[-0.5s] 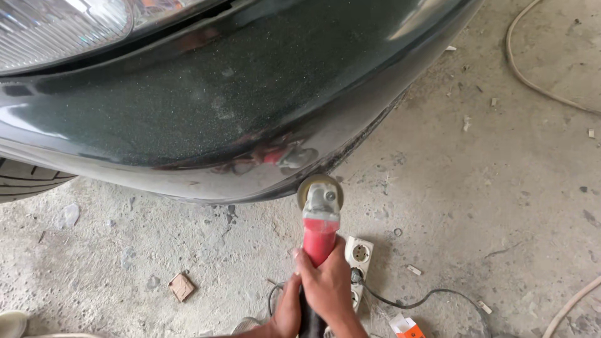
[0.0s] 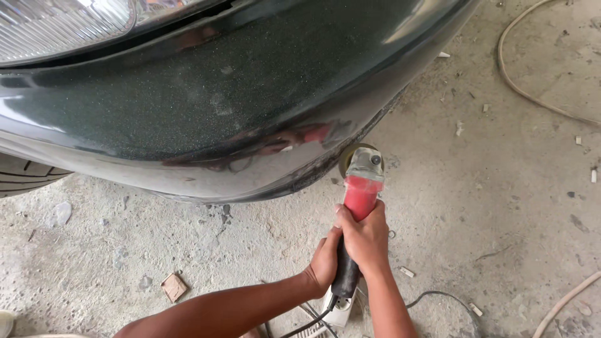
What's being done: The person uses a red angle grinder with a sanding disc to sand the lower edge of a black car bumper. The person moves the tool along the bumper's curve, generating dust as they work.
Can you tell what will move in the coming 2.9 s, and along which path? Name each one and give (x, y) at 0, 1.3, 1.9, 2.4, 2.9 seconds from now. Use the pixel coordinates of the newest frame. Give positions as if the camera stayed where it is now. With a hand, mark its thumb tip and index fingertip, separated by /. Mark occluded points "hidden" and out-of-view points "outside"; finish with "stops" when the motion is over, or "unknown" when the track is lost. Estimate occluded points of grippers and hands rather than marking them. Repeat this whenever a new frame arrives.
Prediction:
red angle grinder with sanding disc: (360, 203) (320, 242) (305, 249) (311, 245) (315, 243)
left hand: (342, 227)/(358, 252) (300, 273)/(307, 296) (284, 278)/(301, 283) (291, 275)/(314, 285) (295, 275)/(307, 289)
right hand: (339, 211)/(358, 211) (301, 253)/(319, 247) (285, 262)/(308, 254) (290, 258)/(315, 249) (293, 254)/(314, 249)

